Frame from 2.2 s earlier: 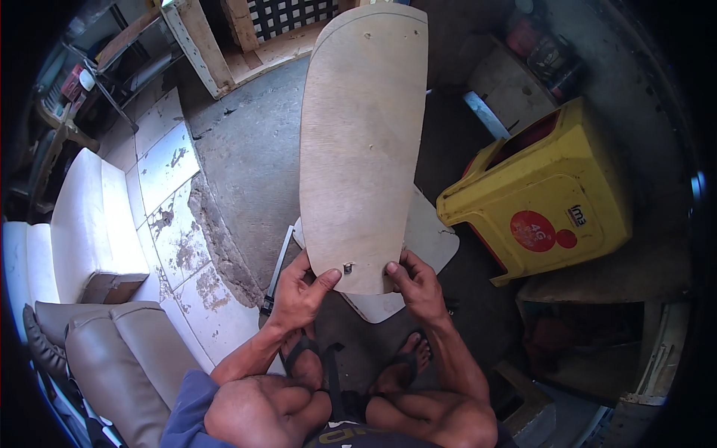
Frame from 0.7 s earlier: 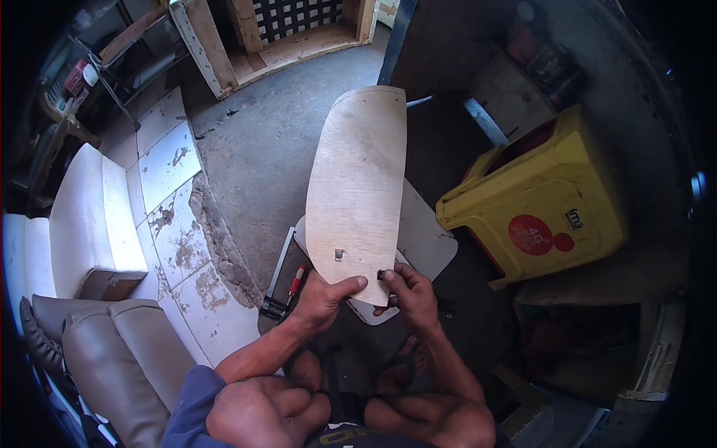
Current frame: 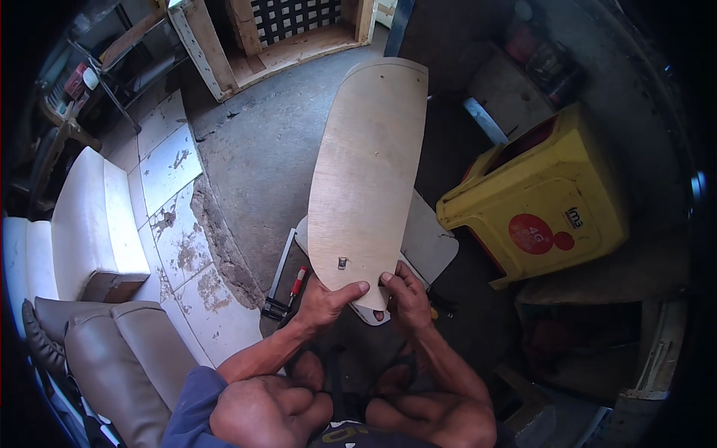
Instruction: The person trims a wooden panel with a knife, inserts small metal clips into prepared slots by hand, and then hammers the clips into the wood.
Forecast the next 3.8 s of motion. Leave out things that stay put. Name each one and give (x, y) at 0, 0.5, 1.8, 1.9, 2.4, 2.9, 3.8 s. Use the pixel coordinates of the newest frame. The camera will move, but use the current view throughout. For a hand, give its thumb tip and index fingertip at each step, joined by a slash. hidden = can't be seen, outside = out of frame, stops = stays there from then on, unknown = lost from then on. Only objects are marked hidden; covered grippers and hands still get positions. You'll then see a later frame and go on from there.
curved plywood panel: (366, 181) (382, 183) (396, 179) (396, 169) (400, 149) (380, 151) (408, 142)
small metal clip: (383, 280) (382, 283) (377, 284) (377, 279) (385, 272) (384, 264) hidden
left hand: (364, 284)/(368, 268) (365, 283)/(366, 265) (362, 276)/(364, 265) (362, 271)/(364, 261) (367, 267)/(368, 252) (364, 261)/(364, 240) (345, 263)/(337, 228)
right hand: (385, 273)/(377, 271) (383, 276)/(372, 266) (380, 277)/(371, 274) (384, 274)/(374, 271) (391, 265)/(381, 264) (400, 260)/(385, 255) (372, 269)/(360, 252)

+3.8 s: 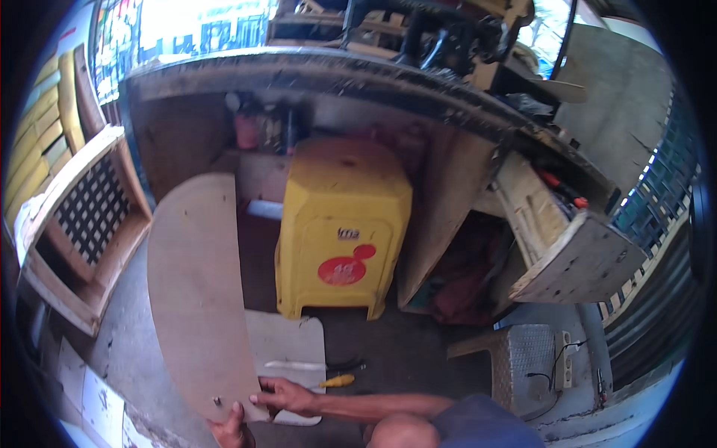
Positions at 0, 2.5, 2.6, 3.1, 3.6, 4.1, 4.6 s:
curved plywood panel: (202, 300) (164, 325) (163, 321) (161, 315) (162, 315) (138, 325) (136, 330)
claw hammer with orange handle: (560, 188) (601, 161) (592, 193) (586, 203) (513, 313) (240, 367) (254, 352)
small metal clip: hidden (195, 396) (190, 399) (192, 395) (195, 391) (189, 398) (183, 406)
left hand: (234, 406)/(213, 388) (156, 387)/(163, 373) (153, 385)/(161, 374) (150, 381)/(161, 374) (150, 375)/(162, 366) (139, 385)/(150, 377) (137, 391)/(147, 382)
right hand: (249, 398)/(239, 392) (629, 163)/(623, 156) (620, 206)/(617, 201) (632, 221)/(628, 213) (497, 281)/(475, 282) (240, 383)/(220, 356) (246, 383)/(224, 358)

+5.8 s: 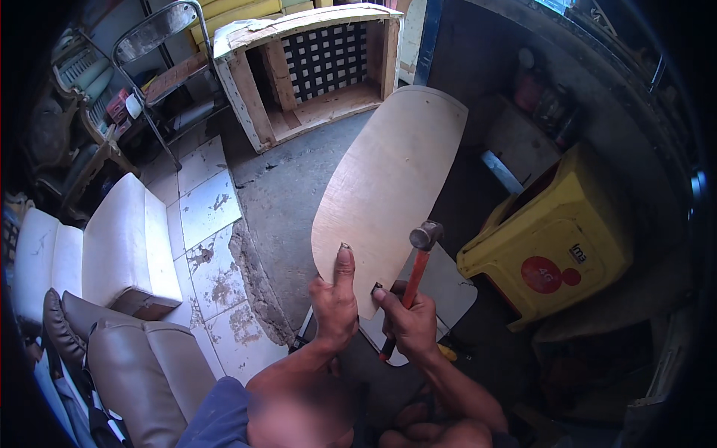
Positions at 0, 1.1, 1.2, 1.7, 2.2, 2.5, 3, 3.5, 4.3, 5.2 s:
curved plywood panel: (387, 193) (384, 233) (379, 235) (353, 290) (354, 337) (361, 337) (361, 337) (362, 339) (361, 309) (382, 361)
claw hammer with orange handle: (412, 286) (432, 282) (432, 283) (438, 285) (406, 310) (400, 302) (397, 294) (373, 299) (453, 290) (460, 298)
small metal clip: (376, 289) (403, 296) (403, 299) (393, 245) (377, 279) (381, 279) (381, 279) (381, 279) (387, 250) hidden
left hand: (341, 250)/(357, 251) (344, 299)/(331, 257) (345, 297)/(340, 260) (339, 267)/(339, 254) (351, 288)/(344, 278) (355, 298)/(343, 280) (356, 298)/(344, 281) (356, 299)/(335, 291) (346, 272)/(349, 262) (292, 328)/(310, 324)
right hand: (379, 290)/(378, 290) (413, 290)/(416, 297) (413, 292)/(415, 299) (439, 282)/(422, 293) (407, 320)/(411, 308) (401, 316)/(407, 300) (396, 312)/(401, 294) (380, 318)/(381, 300) (455, 300)/(461, 286) (435, 338)/(438, 330)

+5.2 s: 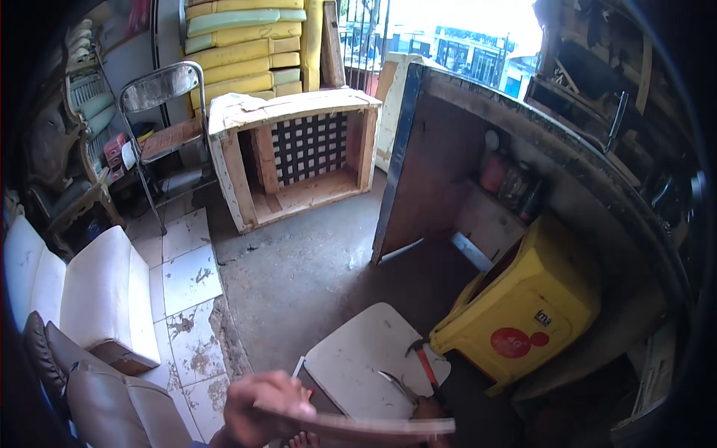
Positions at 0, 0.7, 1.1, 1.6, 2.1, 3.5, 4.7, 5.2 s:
curved plywood panel: (358, 428) (330, 366) (332, 372) (332, 376) (338, 379) (333, 352) (334, 362) (332, 360)
small metal clip: hidden (347, 295) (353, 296) (350, 296) (343, 303) (350, 294) (344, 310) (344, 310)
left hand: (278, 402)/(293, 398) (295, 338)/(300, 322) (298, 339)/(303, 324) (298, 339)/(305, 326) (304, 340)/(310, 331) (327, 391)/(327, 382) (327, 394)/(326, 386) (322, 400)/(317, 392)
right hand: (407, 410)/(409, 402) (410, 410)/(412, 402) (413, 410)/(412, 396) (410, 409)/(410, 393) (399, 399)/(388, 387) (411, 405)/(415, 393) (442, 433)/(448, 429) (441, 419)/(444, 417)

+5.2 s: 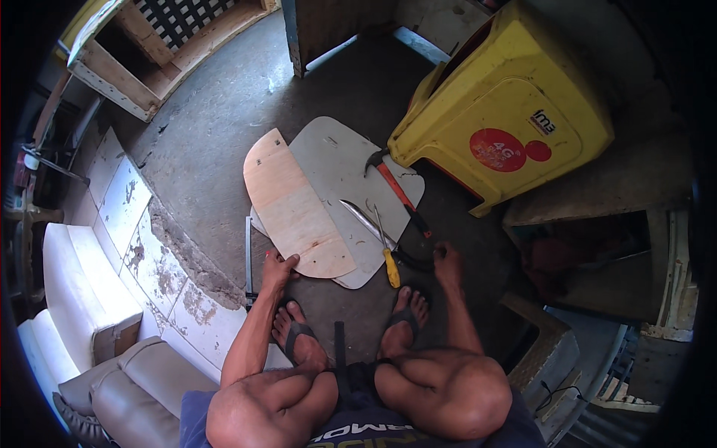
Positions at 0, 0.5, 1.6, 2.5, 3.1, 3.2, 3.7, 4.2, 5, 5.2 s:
left hand: (297, 256)/(291, 248) (298, 265)/(283, 257) (297, 262)/(279, 251) (294, 259)/(277, 246) (297, 259)/(283, 251) (297, 260)/(285, 252) (299, 264)/(285, 257) (300, 265)/(287, 259) (336, 266)/(335, 253) (355, 258)/(355, 246)
right hand: (434, 251)/(436, 247) (427, 252)/(431, 249) (422, 242)/(424, 233) (639, 171)/(646, 163) unknown

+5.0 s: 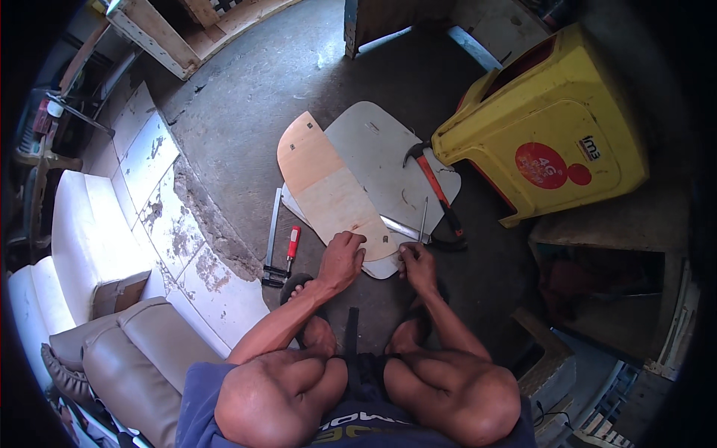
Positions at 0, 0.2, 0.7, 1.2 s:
small metal clip: (385, 239) (384, 234) (350, 246) (355, 242)
left hand: (362, 252)/(364, 239) (383, 247)/(385, 234) (350, 252)/(350, 247) (355, 251)/(354, 240)
right hand: (401, 248)/(400, 246) (402, 256)/(401, 251) (386, 255)/(386, 249) (389, 259)/(391, 251)

